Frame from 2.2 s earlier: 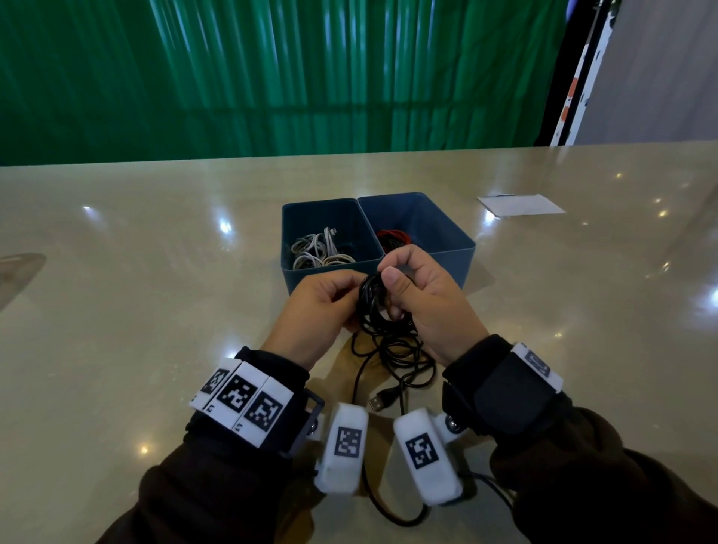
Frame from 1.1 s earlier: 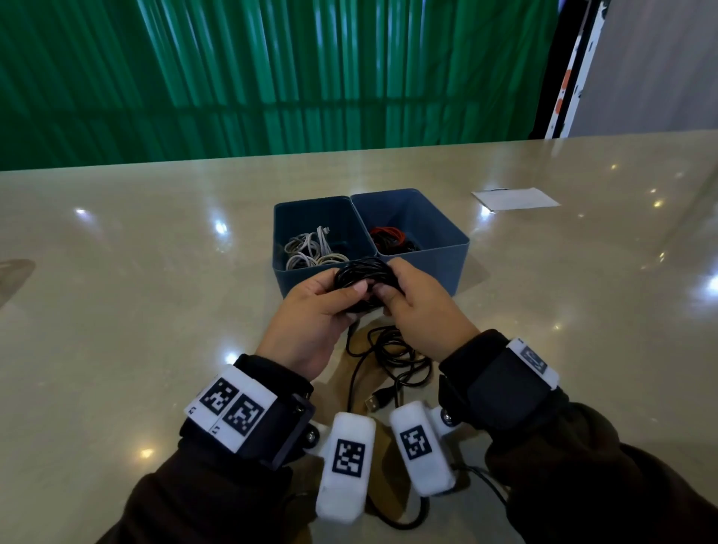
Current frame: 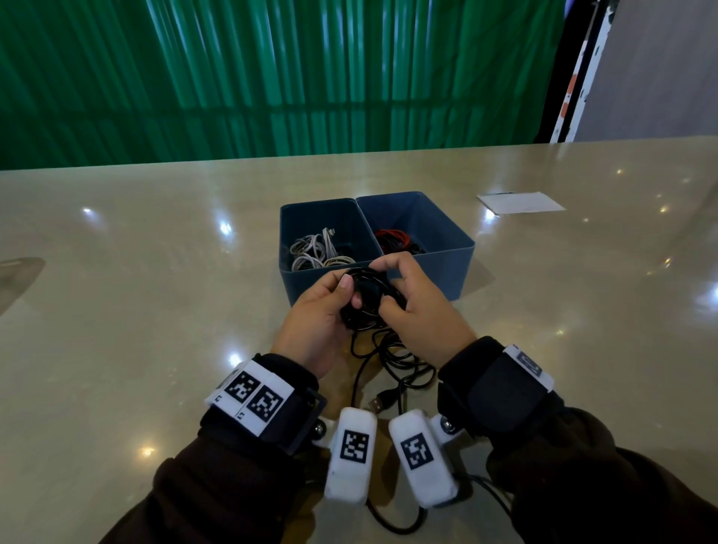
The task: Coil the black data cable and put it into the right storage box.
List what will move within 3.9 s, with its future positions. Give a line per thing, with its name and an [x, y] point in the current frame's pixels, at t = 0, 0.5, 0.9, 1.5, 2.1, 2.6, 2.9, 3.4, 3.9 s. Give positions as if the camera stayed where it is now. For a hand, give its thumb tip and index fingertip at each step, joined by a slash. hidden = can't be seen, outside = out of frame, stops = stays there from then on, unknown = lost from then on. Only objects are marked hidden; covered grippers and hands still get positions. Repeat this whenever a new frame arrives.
black data cable: [369, 297] [370, 294] [370, 296] [381, 299] [365, 314] [349, 306] [353, 311] [348, 309] [358, 307]
left hand: [348, 277]/[362, 283] [351, 278]/[370, 268] [354, 279]/[361, 256] [362, 297]/[379, 298] [353, 259]/[370, 272] [316, 260]/[330, 271] [330, 253]/[342, 273] [337, 256]/[348, 274] [337, 261]/[349, 278]
right hand: [380, 296]/[368, 268] [384, 294]/[377, 271] [369, 292]/[367, 287] [388, 291]/[378, 283] [372, 298]/[362, 302] [368, 274]/[364, 316] [370, 277]/[372, 314] [412, 259]/[436, 285] [350, 316]/[353, 317]

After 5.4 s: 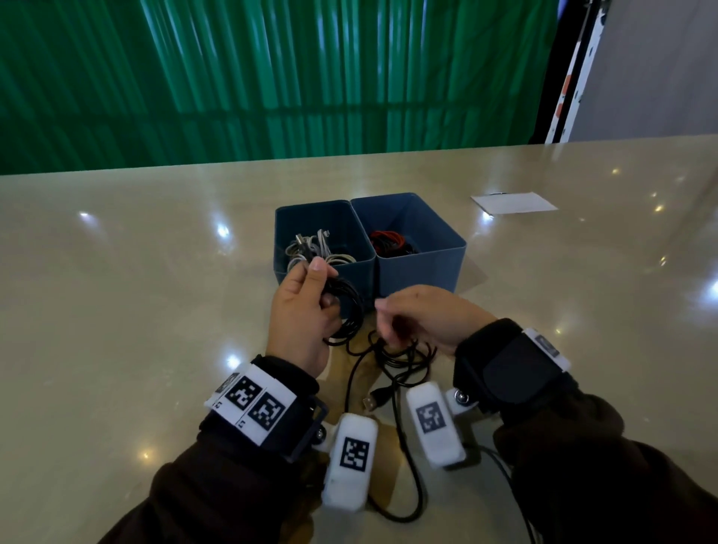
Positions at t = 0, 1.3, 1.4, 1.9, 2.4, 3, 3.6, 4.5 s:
black data cable: [343, 310] [354, 312] [354, 311] [372, 311] [370, 315] [370, 316] [357, 300] [313, 297]
left hand: [315, 260]/[331, 277] [323, 265]/[342, 280] [325, 265]/[344, 280] [347, 269]/[363, 274] [342, 271]/[357, 278] [346, 271]/[361, 281] [326, 266]/[351, 270] [280, 254]/[302, 261]
right hand: [371, 298]/[383, 336] [358, 286]/[369, 310] [359, 290]/[379, 305] [369, 278]/[395, 285] [362, 286]/[388, 299] [361, 300]/[392, 297] [378, 264]/[355, 263] [341, 332]/[344, 359]

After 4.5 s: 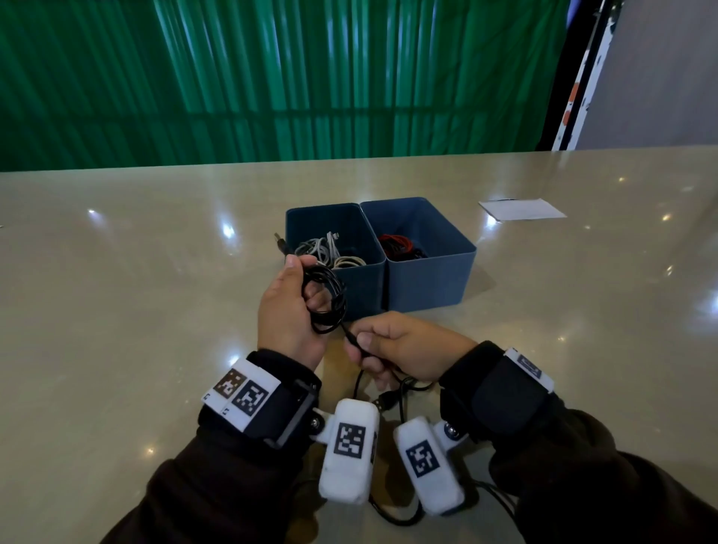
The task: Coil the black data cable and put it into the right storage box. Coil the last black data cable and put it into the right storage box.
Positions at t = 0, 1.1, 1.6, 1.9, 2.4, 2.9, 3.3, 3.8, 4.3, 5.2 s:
black data cable: [324, 298] [378, 298] [426, 225] [431, 240] stops
black data cable: [402, 385] [402, 385] [402, 385] [402, 385] [408, 361] [393, 337] [351, 305] [366, 295] [371, 269] [431, 304]
left hand: [292, 255]/[314, 262] [349, 272]/[360, 266] [335, 268]/[344, 260] [340, 273]/[356, 270] [358, 302]/[371, 303] [380, 311]/[377, 315] [296, 255]/[312, 274] [314, 253]/[319, 279] [276, 244]/[260, 271] [332, 264]/[347, 278]
right hand: [351, 333]/[355, 361] [396, 284]/[385, 263] [447, 209]/[443, 207] [462, 229]/[448, 226] [407, 343]/[428, 346] [395, 288]/[394, 291] [429, 255]/[428, 275] [537, 229]/[536, 249] [528, 242]/[528, 253] [447, 249]/[453, 258]

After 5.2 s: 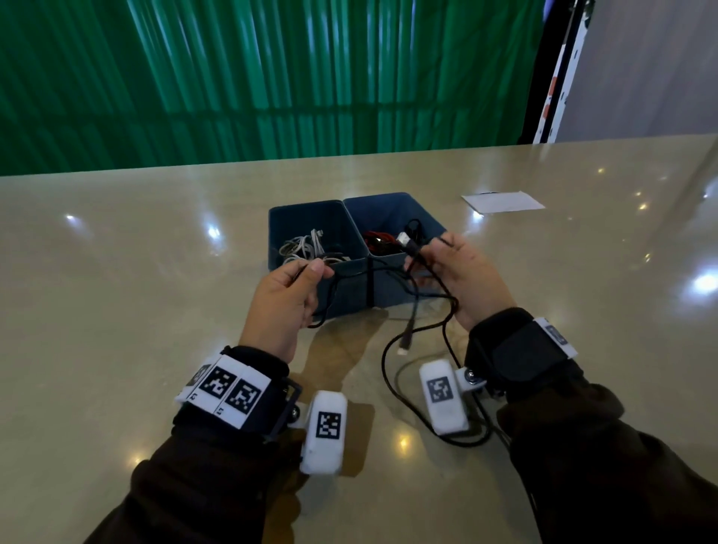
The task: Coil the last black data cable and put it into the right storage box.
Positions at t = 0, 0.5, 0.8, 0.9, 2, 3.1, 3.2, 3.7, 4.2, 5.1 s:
black data cable: [404, 294] [405, 297] [399, 264] [397, 261] [410, 290] [391, 327] [380, 333] [393, 318] [265, 312] [427, 288]
left hand: [315, 261]/[330, 274] [317, 266]/[309, 300] [290, 246]/[289, 280] [267, 237]/[282, 255] [359, 294]/[350, 313] [360, 279]/[352, 228] [379, 296]/[385, 260] [200, 232]/[219, 241] [173, 230]/[194, 240] [305, 286]/[328, 275]
right hand: [428, 242]/[433, 251] [486, 217]/[474, 234] [512, 223]/[518, 235] [509, 223]/[504, 236] [426, 231]/[429, 266] [380, 272]/[394, 294] [371, 281]/[383, 300] [400, 301]/[407, 303] [345, 360]/[339, 329] [484, 218]/[472, 227]

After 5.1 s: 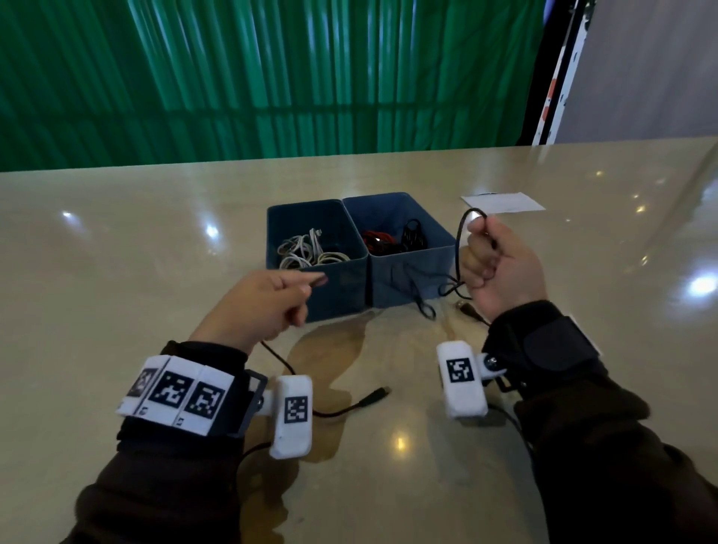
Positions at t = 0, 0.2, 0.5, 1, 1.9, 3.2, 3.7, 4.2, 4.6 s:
black data cable: [426, 289] [376, 353] [370, 338] [281, 322] [285, 327] [230, 342] [243, 346] [365, 324] [389, 318]
left hand: [303, 286]/[327, 275] [331, 281]/[341, 258] [394, 306]/[395, 279] [196, 241]/[222, 242] [262, 233]/[270, 257] [345, 285]/[346, 309] [380, 326]/[382, 345] [382, 317]/[363, 329] [352, 293]/[357, 310]
right hand: [485, 219]/[473, 228] [431, 244]/[414, 249] [387, 268]/[374, 263] [393, 278]/[399, 308] [400, 264]/[406, 289] [390, 257]/[379, 305] [390, 279]/[366, 269] [361, 311]/[355, 352] [371, 285]/[356, 323]

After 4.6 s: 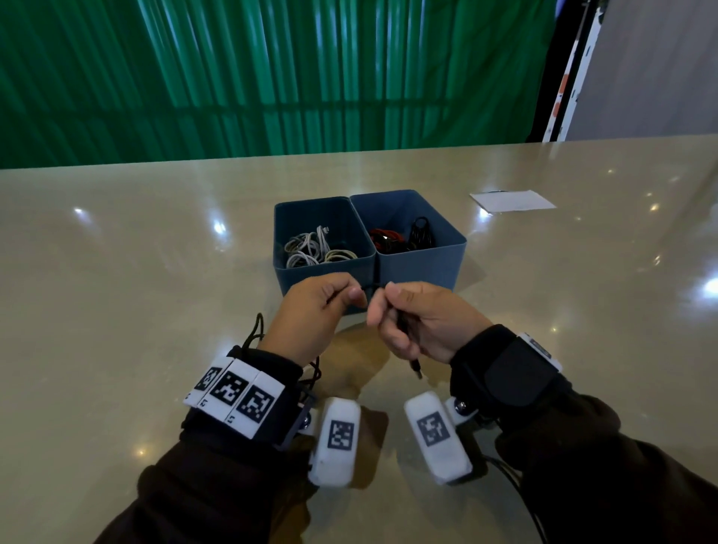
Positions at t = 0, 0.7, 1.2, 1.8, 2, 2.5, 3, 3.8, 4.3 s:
black data cable: [397, 317] [383, 322] [409, 299] [391, 324] [408, 289] [393, 304] [399, 321] [387, 313] [388, 304]
left hand: [360, 291]/[365, 309] [346, 286]/[358, 300] [393, 329]/[397, 342] [367, 286]/[358, 304] [369, 297]/[377, 316] [393, 314]/[380, 334] [368, 288]/[373, 302] [387, 321]/[372, 332] [376, 290]/[373, 313]
right hand: [379, 284]/[363, 322] [367, 297]/[345, 344] [414, 252]/[378, 258] [370, 306]/[374, 350] [405, 267]/[386, 289] [378, 302]/[382, 332] [385, 297]/[397, 350] [373, 304]/[381, 332] [389, 281]/[399, 328]

